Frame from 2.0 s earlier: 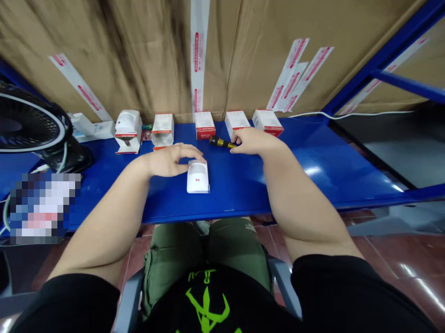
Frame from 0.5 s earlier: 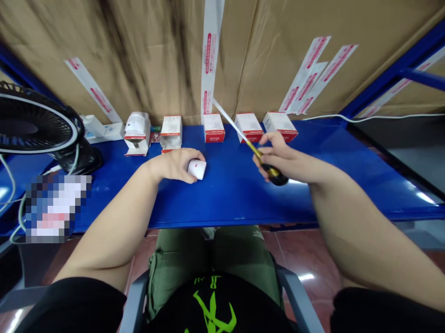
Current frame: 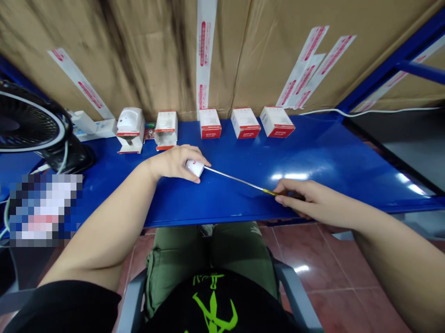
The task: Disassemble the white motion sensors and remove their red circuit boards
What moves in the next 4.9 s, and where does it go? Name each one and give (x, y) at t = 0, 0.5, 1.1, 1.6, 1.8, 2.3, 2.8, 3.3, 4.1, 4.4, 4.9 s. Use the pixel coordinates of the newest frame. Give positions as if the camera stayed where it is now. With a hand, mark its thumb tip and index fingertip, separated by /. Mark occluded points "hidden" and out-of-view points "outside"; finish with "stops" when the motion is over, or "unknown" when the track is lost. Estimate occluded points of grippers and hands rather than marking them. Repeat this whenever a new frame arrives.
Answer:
yellow and black screwdriver: (268, 191) (268, 192) (264, 165) (252, 152) (252, 150) (252, 153) (251, 153) (251, 152) (251, 151) (252, 152) (261, 152)
white sensor front cover: (195, 166) (195, 168) (191, 164) (187, 159) (187, 159) (189, 159) (190, 159) (190, 158) (191, 159) (191, 156) (189, 155)
left hand: (200, 183)/(209, 169) (199, 183)/(208, 172) (198, 180)/(204, 167) (196, 172)/(199, 161) (197, 172)/(198, 162) (198, 171)/(199, 161) (199, 171)/(201, 160) (199, 171)/(200, 161) (200, 171)/(201, 160) (204, 161)/(202, 157) (205, 159)/(205, 156)
right hand: (268, 199)/(275, 202) (268, 200)/(274, 201) (261, 171)/(273, 175) (249, 159)/(255, 161) (250, 156)/(261, 158) (254, 157)/(259, 161) (252, 157)/(257, 161) (251, 158)/(257, 159) (246, 158)/(254, 156) (250, 160)/(258, 157) (257, 161)/(267, 156)

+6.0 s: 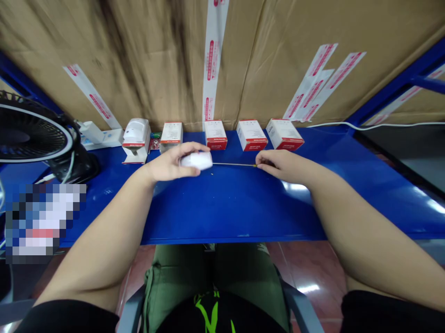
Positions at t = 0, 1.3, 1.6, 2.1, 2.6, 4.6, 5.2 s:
yellow and black screwdriver: (257, 166) (263, 164) (263, 164) (263, 164) (263, 164) (284, 94) (243, 82)
white sensor front cover: (197, 161) (217, 188) (218, 183) (178, 170) (176, 177) (171, 175) (171, 175)
white sensor back plate: hidden hidden (219, 201) (218, 194) (219, 194) (226, 193) (226, 192)
left hand: (199, 172)/(209, 152) (208, 200)/(212, 186) (220, 202)/(219, 182) (176, 186)/(175, 162) (173, 188)/(179, 166) (222, 209)/(223, 189) (220, 209)/(220, 193)
right hand: (255, 167)/(259, 169) (226, 196)/(212, 187) (226, 192)/(214, 178) (228, 204)/(223, 190) (290, 178)/(288, 166) outside/(322, 10) (227, 8)/(239, 77)

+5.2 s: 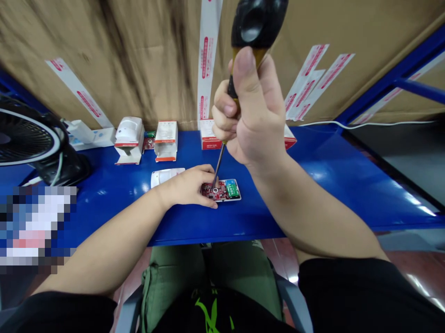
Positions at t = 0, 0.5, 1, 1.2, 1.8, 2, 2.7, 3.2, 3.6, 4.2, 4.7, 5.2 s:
yellow and black screwdriver: (238, 83) (234, 91) (230, 100) (218, 99) (217, 97) (229, 93) (229, 95) (226, 97) (229, 102) (258, 81) (290, 58) (293, 56)
left hand: (216, 209)/(215, 193) (216, 208)/(214, 193) (216, 210)/(213, 193) (214, 207)/(214, 193) (214, 208)/(214, 193) (213, 207)/(214, 193) (212, 206)/(214, 194) (212, 206)/(216, 192) (212, 206)/(216, 192) (213, 199)/(217, 184) (207, 172)/(209, 174) (182, 171)/(185, 174)

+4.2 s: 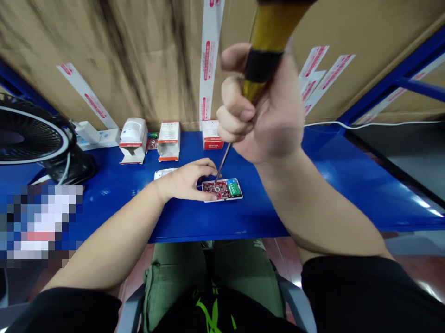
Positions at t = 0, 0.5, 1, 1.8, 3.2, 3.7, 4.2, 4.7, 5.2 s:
yellow and black screwdriver: (256, 81) (285, 61) (286, 59) (250, 154) (267, 161) (267, 162) (271, 163) stops
white sensor front cover: (166, 174) (166, 174) (166, 174) (147, 186) (130, 186) stops
red circuit board: (216, 190) (216, 190) (216, 190) (216, 190) (216, 190) (216, 189) (210, 188) (211, 186) (208, 179)
green and blue battery pack: (234, 188) (234, 188) (234, 188) (234, 188) (234, 188) (234, 188) (227, 186) (227, 182) (236, 164)
left hand: (215, 197)/(219, 183) (210, 172)/(211, 173) (185, 170)/(187, 174) (160, 181)/(161, 168) (144, 177)/(144, 167) (220, 200)/(229, 172) (210, 198)/(218, 178) (211, 199)/(211, 185) (213, 196)/(213, 178)
right hand: outside/(223, 62) outside/(264, 36) unknown

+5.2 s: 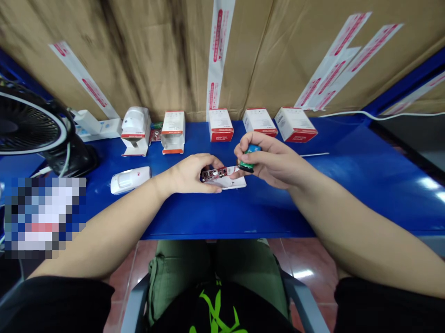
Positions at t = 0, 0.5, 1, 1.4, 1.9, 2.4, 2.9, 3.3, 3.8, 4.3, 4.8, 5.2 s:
white sensor back plate: (227, 180) (223, 182) (221, 160) (221, 163) (223, 162) (216, 176) (189, 191) stops
red circuit board: (214, 174) (216, 176) (218, 164) (218, 164) (225, 163) (246, 155) (230, 164) (217, 165) (208, 161) (200, 162) (188, 160) (190, 161)
green and blue battery pack: (249, 157) (250, 165) (250, 160) (251, 163) (255, 164) (278, 161) (262, 169) (248, 154) (230, 171) (224, 166) (201, 153) (196, 149)
left hand: (220, 191)/(221, 172) (215, 190)/(219, 172) (214, 169)/(224, 150) (218, 174)/(221, 153) (222, 176)/(220, 154) (210, 188)/(212, 171) (224, 175)/(225, 158) (226, 173)/(223, 158) (216, 163)/(216, 150) (210, 164)/(210, 155) (190, 170)/(196, 156) (190, 171)/(194, 160)
right hand: (235, 164)/(245, 153) (230, 178)/(241, 169) (225, 166)/(240, 161) (226, 166)/(237, 157) (229, 165)/(244, 156) (244, 156)/(254, 146) (235, 165)/(238, 159) (236, 161)/(245, 141) (230, 155)/(249, 147) (219, 170)/(220, 168) (213, 166)/(197, 160) (206, 155)/(198, 160)

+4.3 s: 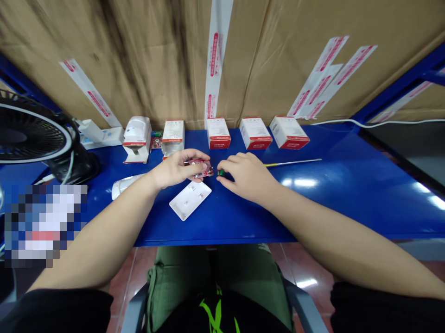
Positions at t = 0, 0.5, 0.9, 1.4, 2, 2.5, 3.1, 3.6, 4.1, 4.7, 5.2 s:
white sensor back plate: (191, 199) (191, 199) (191, 199) (191, 199) (191, 199) (193, 192) (212, 202) (215, 200) (215, 198) (212, 202) (210, 202)
red circuit board: (200, 168) (188, 166) (189, 167) (193, 167) (195, 164) (197, 162) (202, 157) (199, 146) (200, 140) stops
green and blue battery pack: (222, 172) (200, 160) (195, 157) (196, 153) (196, 153) (197, 150) (201, 143) (203, 138) (200, 129) stops
open red and white box: (173, 138) (173, 138) (173, 138) (173, 138) (173, 138) (173, 138) (173, 138) (173, 138) (173, 138) (181, 139) (185, 139)
left hand: (209, 170)/(209, 162) (190, 176)/(195, 163) (190, 177)/(194, 166) (197, 176)/(194, 165) (197, 168)/(198, 166) (196, 166)/(197, 163) (200, 162)/(198, 150) (197, 147)/(197, 141) (196, 137)/(197, 129) (181, 142)/(181, 135) (185, 142)/(185, 133)
right hand: (218, 176)/(218, 174) (212, 172)/(196, 167) (205, 161)/(198, 166) (204, 170)/(199, 165) (202, 176)/(199, 171) (209, 191)/(208, 196) (228, 201)/(225, 206) stops

